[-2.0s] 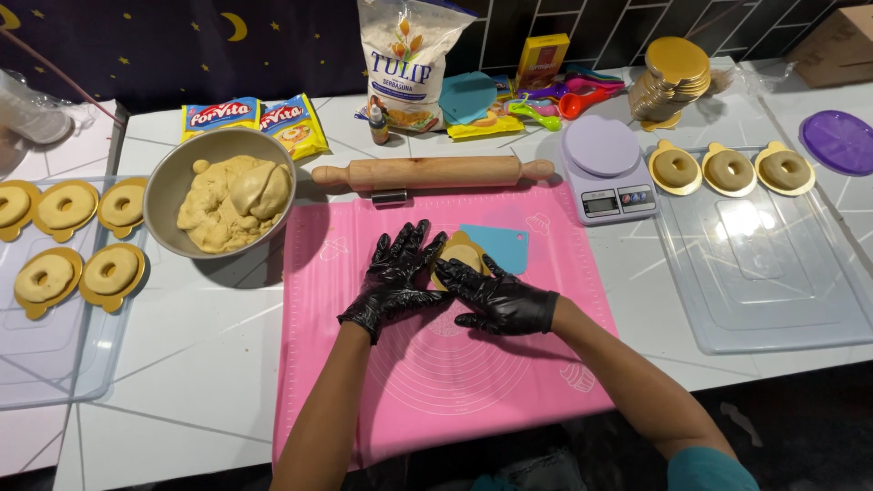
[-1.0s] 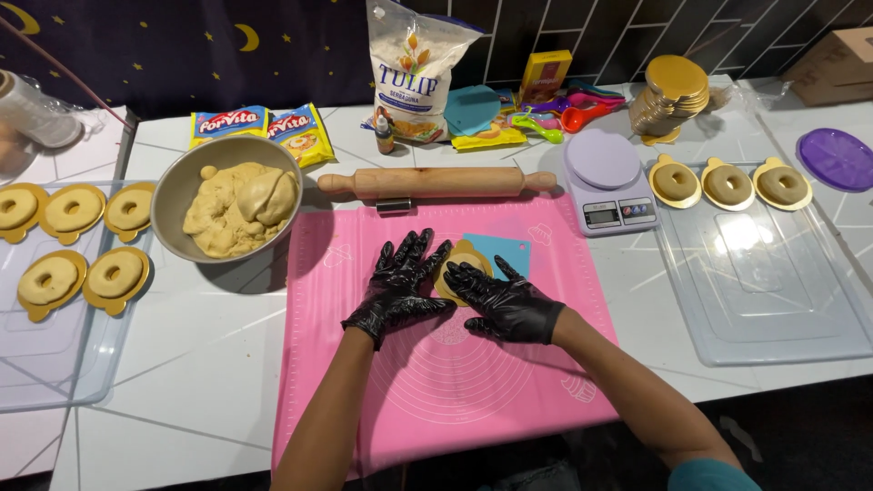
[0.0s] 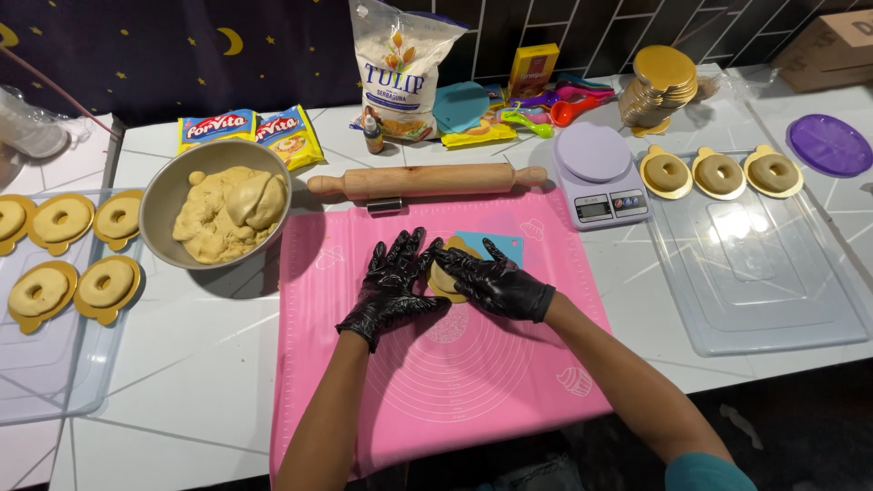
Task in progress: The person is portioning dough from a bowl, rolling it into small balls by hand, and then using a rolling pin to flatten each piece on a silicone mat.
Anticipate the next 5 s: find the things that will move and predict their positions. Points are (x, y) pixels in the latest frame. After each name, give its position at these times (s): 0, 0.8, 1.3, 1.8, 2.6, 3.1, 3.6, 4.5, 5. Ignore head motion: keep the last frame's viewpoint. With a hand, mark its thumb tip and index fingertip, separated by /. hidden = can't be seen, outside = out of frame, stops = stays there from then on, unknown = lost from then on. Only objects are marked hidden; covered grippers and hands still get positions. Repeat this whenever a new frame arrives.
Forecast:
left hand: (450, 307)/(438, 245) (477, 333)/(460, 256) (489, 328)/(470, 253) (487, 332)/(468, 259) (496, 332)/(475, 268) (492, 322)/(459, 262) (497, 316)/(469, 249) (489, 320)/(452, 252) (491, 326)/(452, 256)
right hand: (461, 292)/(447, 271) (474, 248)/(464, 236) (480, 264)/(474, 234) stops

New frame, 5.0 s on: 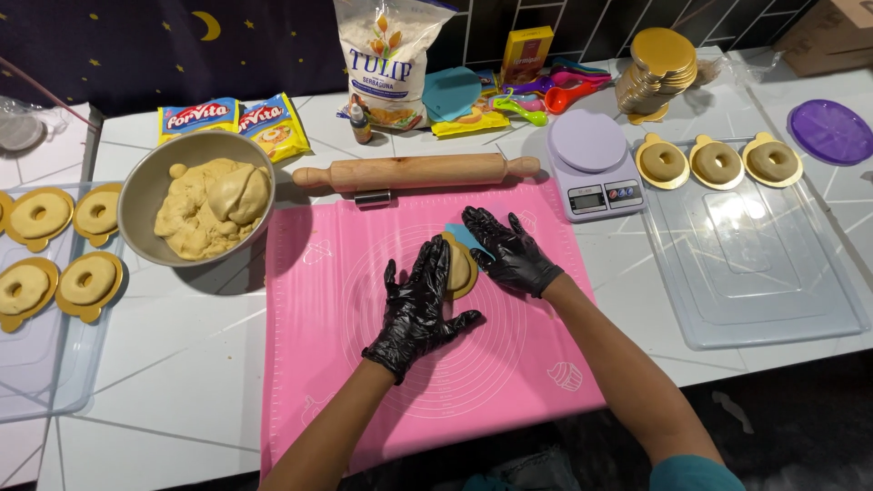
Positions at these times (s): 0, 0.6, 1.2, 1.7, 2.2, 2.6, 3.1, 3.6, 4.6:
left hand: (481, 321)/(441, 249) (482, 317)/(449, 250) (476, 317)/(453, 254) (469, 311)/(472, 265) (467, 313)/(476, 270) (450, 318)/(417, 237) (453, 288)/(416, 232) (453, 285)/(416, 231) (442, 255)/(410, 220)
right hand: (469, 254)/(465, 225) (469, 254)/(463, 225) (471, 254)/(464, 224) (471, 255)/(463, 224) (474, 257)/(464, 224) (465, 263)/(449, 235) (462, 260)/(461, 225) (457, 282)/(462, 220) (450, 245)/(458, 209)

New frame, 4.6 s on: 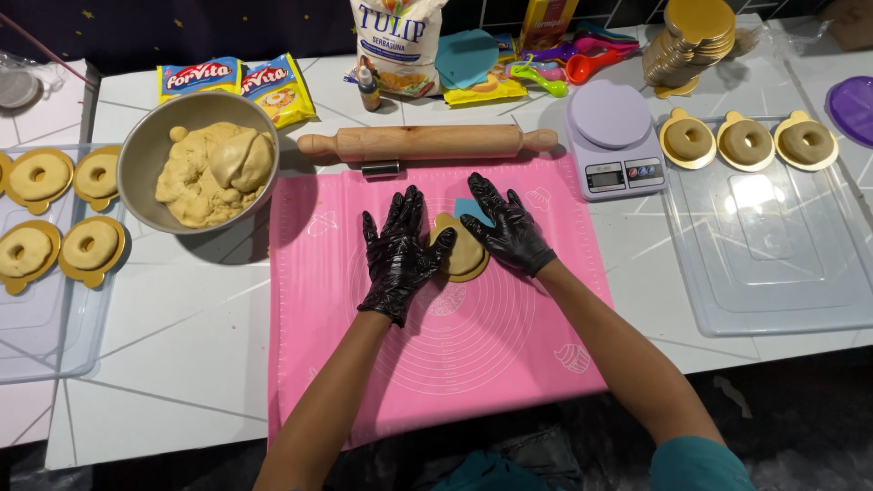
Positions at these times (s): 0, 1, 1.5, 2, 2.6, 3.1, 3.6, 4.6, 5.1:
small metal tube cutter: (381, 169) (381, 169) (381, 169) (381, 169) (381, 169) (381, 169) (370, 171) (452, 229) (457, 238)
left hand: (451, 233)/(418, 195) (441, 231)/(418, 195) (457, 232)/(418, 195) (435, 223)/(417, 195) (459, 236)/(417, 198) (432, 223)/(414, 198) (340, 214)/(332, 192) (445, 284)/(429, 209) (446, 286)/(431, 209)
right hand: (459, 223)/(469, 186) (457, 218)/(468, 184) (458, 221)/(470, 185) (461, 225)/(473, 185) (463, 244)/(469, 188) (469, 205)/(469, 181) (362, 174)/(361, 158) (455, 224)/(451, 219) (459, 241)/(454, 236)

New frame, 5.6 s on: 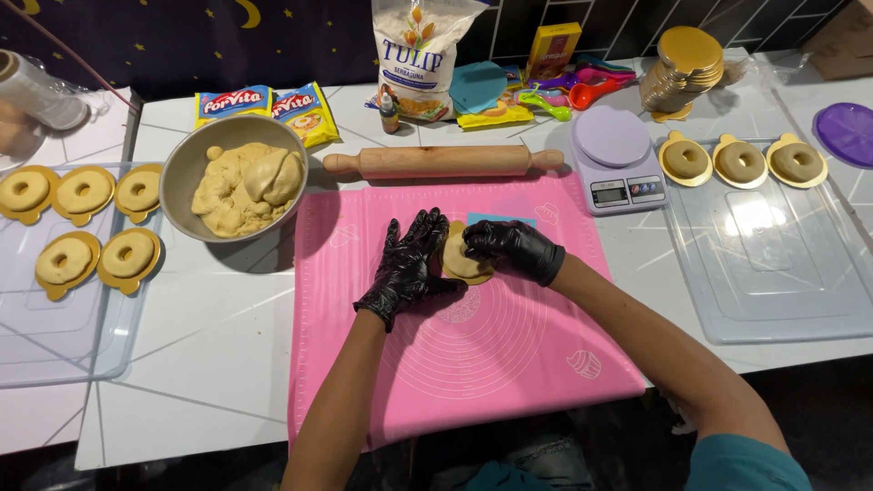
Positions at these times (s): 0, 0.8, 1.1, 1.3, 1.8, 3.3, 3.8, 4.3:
dough round on gold cake board: (467, 255) (467, 255) (467, 255) (467, 255) (467, 255) (467, 255) (476, 249) (459, 229)
small metal tube cutter: (471, 250) (492, 204) (474, 218) (465, 231) (474, 231) (428, 136) stops
left hand: (461, 295)/(446, 222) (464, 288)/(443, 221) (460, 257)/(443, 213) (463, 243)/(452, 220) (467, 250)/(460, 227) (295, 190)/(281, 181) (479, 294)/(438, 222) (470, 272)/(426, 232)
right hand: (469, 261)/(466, 252) (505, 195)/(497, 200) (484, 206)/(475, 211) (474, 228)/(468, 225) (473, 242)/(471, 231) (436, 129)/(437, 117) (461, 214)/(475, 212) (481, 206)/(466, 190)

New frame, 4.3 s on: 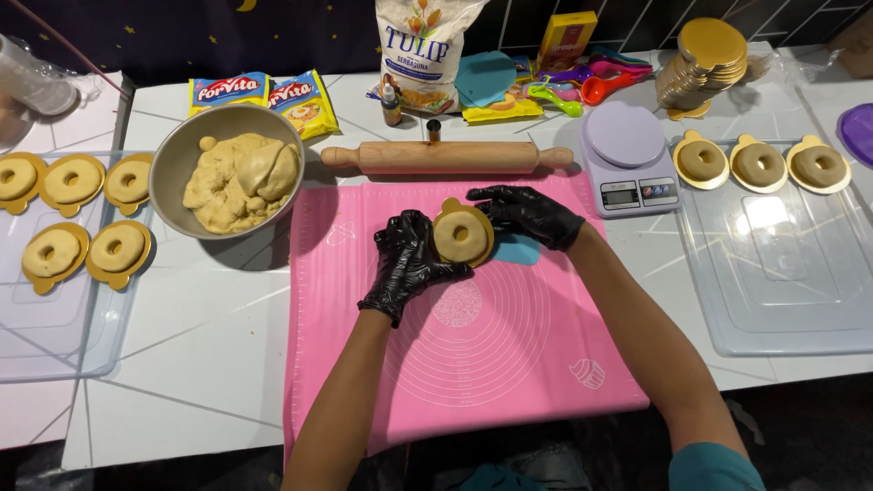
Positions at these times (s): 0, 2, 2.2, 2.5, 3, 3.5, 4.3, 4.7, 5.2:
dough round on gold cake board: (462, 235) (850, 227) stops
blue rectangular dough scraper: (516, 247) (516, 247) (516, 247) (516, 247) (516, 247) (516, 247) (516, 247) (516, 247) (500, 239)
large lump of dough: (269, 169) (269, 169) (269, 169) (269, 169) (269, 169) (271, 166) (258, 164) (224, 158) (280, 147)
left hand: (473, 276)/(427, 233) (471, 269)/(440, 240) (469, 269)/(438, 239) (466, 271)/(435, 237) (346, 161)/(314, 133) (304, 166)/(267, 133) (274, 142)/(231, 126) (210, 125)/(187, 129) (292, 137)/(257, 122)
right hand: (486, 208)/(470, 190) outside outside (818, 148)/(804, 137) (469, 224)/(470, 220) (470, 233)/(472, 231) (472, 236)/(473, 234) (471, 236)/(469, 230) (491, 216)/(490, 205)

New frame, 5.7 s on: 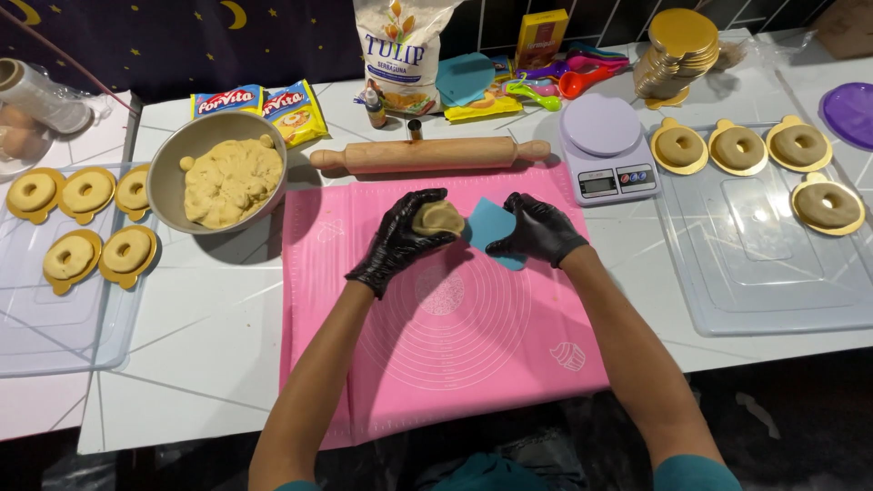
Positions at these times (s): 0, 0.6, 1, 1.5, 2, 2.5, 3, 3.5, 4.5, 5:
blue rectangular dough scraper: (494, 232) (501, 228) (514, 215) (512, 206) (510, 211) (447, 178) (429, 198) (426, 197) (450, 205) (489, 197)
large lump of dough: (438, 220) (420, 209) (437, 226) (449, 221) (456, 228) (450, 228) (451, 233) (452, 237) (441, 230) (351, 187)
left hand: (456, 239)/(441, 188) (450, 224)/(429, 186) (466, 245)/(425, 172) (476, 253)/(449, 190) (463, 236)/(456, 209) (471, 260)/(437, 200) (467, 262)/(439, 200) (466, 264)/(440, 207) (456, 260)/(431, 201) (320, 170)/(343, 162)
right hand: (484, 251)/(506, 206) (493, 240)/(515, 212) (506, 223)/(521, 183) (510, 217)/(528, 181) (510, 226)/(515, 171) (473, 192)/(471, 133) (455, 219)/(448, 191) (453, 221)/(442, 189) (470, 201)/(475, 184) (506, 190)/(517, 173)

